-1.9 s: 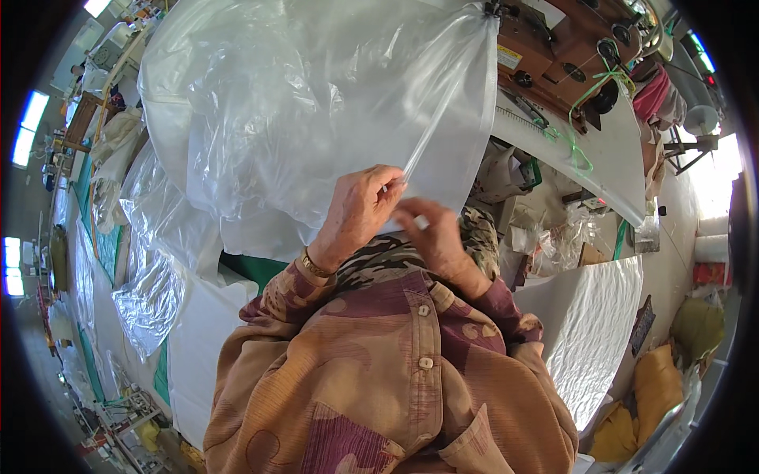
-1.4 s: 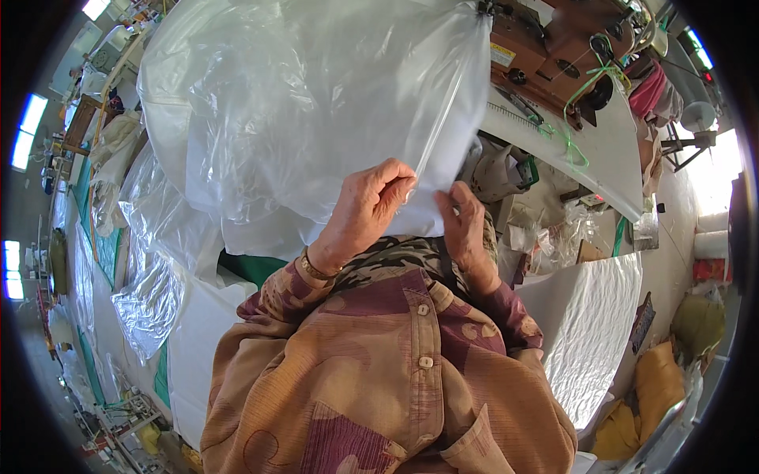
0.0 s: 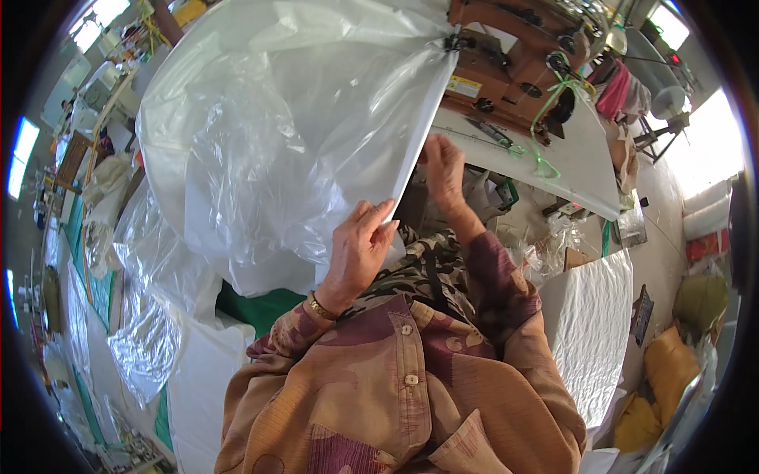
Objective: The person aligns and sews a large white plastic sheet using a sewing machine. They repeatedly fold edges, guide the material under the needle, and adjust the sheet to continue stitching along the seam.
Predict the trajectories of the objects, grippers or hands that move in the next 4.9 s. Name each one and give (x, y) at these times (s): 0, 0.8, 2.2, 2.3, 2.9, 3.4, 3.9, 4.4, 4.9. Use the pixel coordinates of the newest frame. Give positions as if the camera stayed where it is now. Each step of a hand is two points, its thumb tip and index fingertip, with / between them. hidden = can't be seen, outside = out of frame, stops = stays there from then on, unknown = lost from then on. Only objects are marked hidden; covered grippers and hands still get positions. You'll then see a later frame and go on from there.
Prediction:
large translucent white plastic sheet: (285, 136) (309, 105) (299, 126) (296, 131) (298, 151) (301, 163) (308, 172) (308, 150) (299, 149)
left hand: (390, 225)/(392, 199) (407, 218)/(414, 205) (390, 186)/(389, 163) (380, 195)/(374, 170) (320, 191)/(317, 188) (356, 251)/(345, 247) (372, 253)/(366, 236) (397, 228)/(387, 231) (396, 232)/(395, 228)
right hand: (426, 136)/(415, 144) (441, 86)/(437, 98) (441, 102)/(433, 121) (433, 138)/(426, 149) (439, 217)/(449, 211) (373, 212)/(363, 219) (382, 250)/(376, 257) (380, 268)/(381, 256) (417, 230)/(426, 229)

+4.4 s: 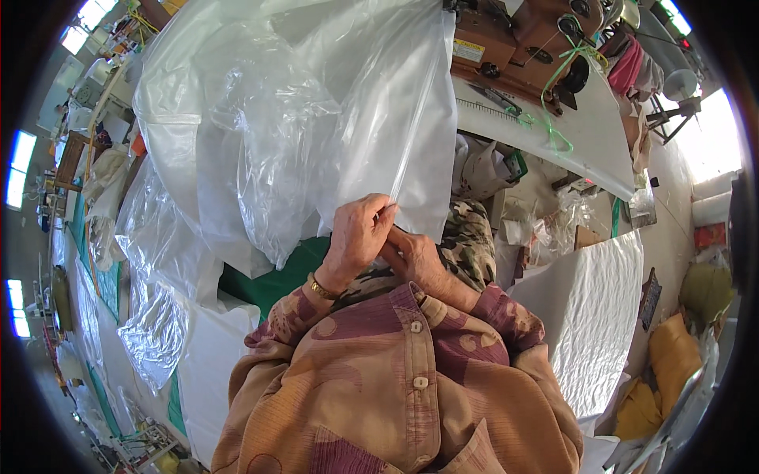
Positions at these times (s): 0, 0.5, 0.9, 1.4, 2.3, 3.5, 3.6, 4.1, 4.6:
large translucent white plastic sheet: (296, 124) (288, 124) (286, 135) (286, 137) (295, 97) (295, 72) (291, 76) (291, 82) (273, 49)
left hand: (395, 205)/(385, 208) (393, 209)/(393, 206) (399, 212)/(401, 206) (383, 213)/(383, 196) (406, 215)/(414, 199) (440, 54)/(442, 49) (440, 53)/(443, 47) (394, 187)/(397, 161) (238, 124)/(236, 118)
right hand: (378, 248)/(379, 235) (420, 205)/(429, 204) (392, 256)/(399, 255) (393, 216)/(397, 214) (430, 57)/(433, 74) (449, 48)/(432, 59) (448, 48)/(434, 60) (487, 78)/(458, 79) (418, 113)/(413, 117)

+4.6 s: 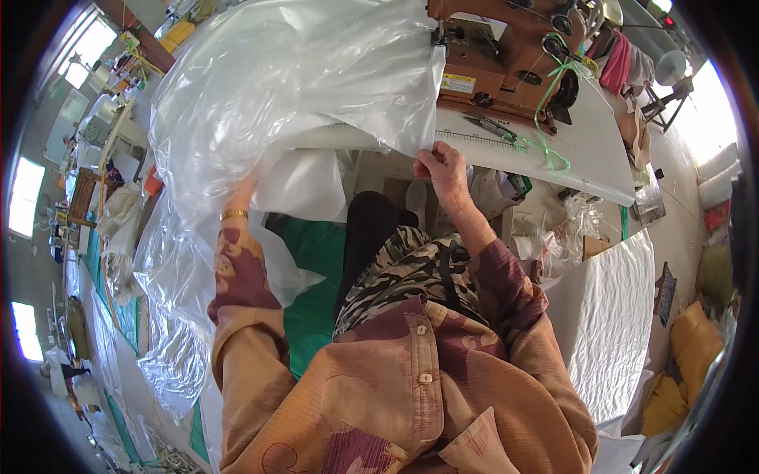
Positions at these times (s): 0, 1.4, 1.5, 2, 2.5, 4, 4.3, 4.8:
large translucent white plastic sheet: (279, 95) (285, 138) (287, 140) (289, 136) (288, 145) (284, 160) (282, 159) (280, 138)
left hand: (252, 167)/(250, 161) (438, 167)/(427, 135) (444, 168)/(434, 141) (439, 158)/(435, 154) (447, 162)/(443, 162) (444, 146)/(441, 152) (469, 193)/(475, 185) (435, 164)/(441, 152)
right hand: (422, 150)/(417, 154) (456, 145)/(456, 146) (460, 144)/(454, 150) (447, 140)/(437, 149) (454, 134)/(433, 147) (465, 142)/(475, 144) (442, 123)/(436, 137) (439, 125)/(432, 137)

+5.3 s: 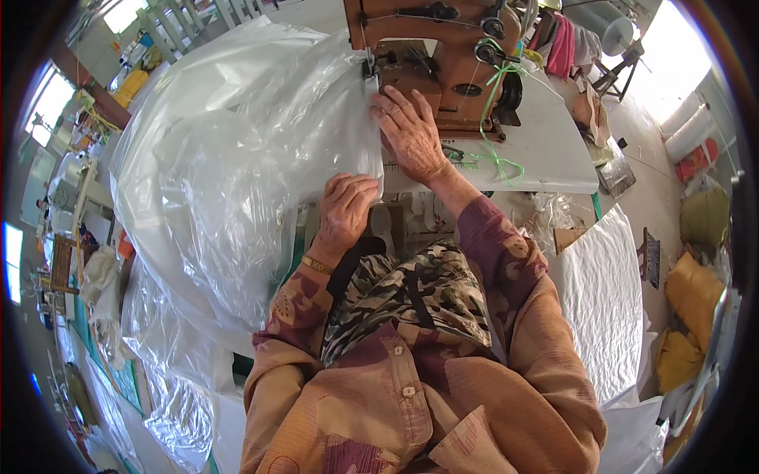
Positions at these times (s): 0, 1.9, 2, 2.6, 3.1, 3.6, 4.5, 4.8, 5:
large translucent white plastic sheet: (237, 166) (240, 134) (239, 135) (233, 137) (230, 147) (229, 151) (236, 141) stops
left hand: (369, 192)/(373, 190) (363, 93)/(361, 96) (363, 91)/(361, 96) (364, 97)/(360, 91) (363, 90)/(355, 92) (363, 86)/(353, 90) (356, 85)/(353, 91) stops
right hand: (385, 132)/(376, 110) (374, 101)/(374, 92) (374, 101)/(374, 92) (378, 94)/(374, 83) (381, 92)/(377, 79) (377, 99)/(374, 88) (371, 102)/(378, 87) stops

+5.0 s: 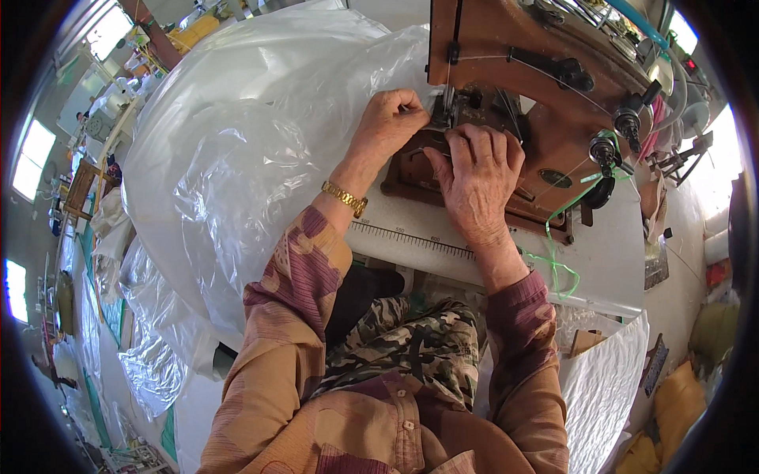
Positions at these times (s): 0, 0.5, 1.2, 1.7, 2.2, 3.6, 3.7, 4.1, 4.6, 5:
large translucent white plastic sheet: (251, 156) (252, 155) (245, 147) (253, 147) (258, 158) (253, 160) (259, 158) (222, 187) (221, 199) (242, 185)
left hand: (425, 114)/(420, 123) (422, 113)/(417, 120) (403, 69)/(390, 64) (300, 134)/(284, 129) (303, 135)/(289, 133) (287, 139)/(276, 141) (272, 147)/(263, 151) (237, 199)/(232, 203) (203, 151)/(164, 100) (212, 184)/(203, 177)
right hand: (433, 153)/(453, 134) (428, 153)/(452, 133) (434, 153)/(452, 133) (427, 150)/(444, 132) outside outside outside (373, 223)/(390, 225) (367, 260)/(378, 266) (346, 249)/(359, 231)

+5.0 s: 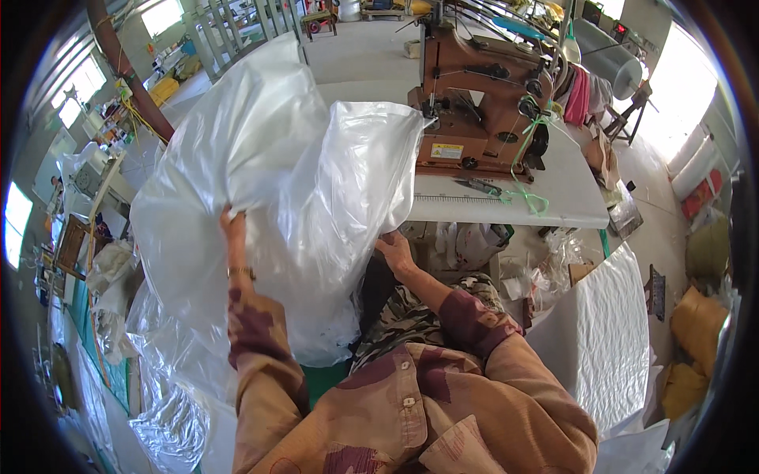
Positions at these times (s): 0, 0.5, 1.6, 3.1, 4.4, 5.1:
large translucent white plastic sheet: (273, 201) (228, 217) (263, 258) (306, 277) (295, 297) (305, 274)
left hand: (240, 206)/(228, 203) (111, 263)/(101, 255) (327, 181)/(328, 174) (415, 261)/(413, 265) (417, 291)/(427, 265) (438, 282)/(443, 268)
right hand: (372, 238)/(377, 226) (371, 268)/(357, 270) (361, 258)/(377, 254) (412, 322)/(401, 321) (437, 169)/(425, 161) (432, 164)/(439, 166)

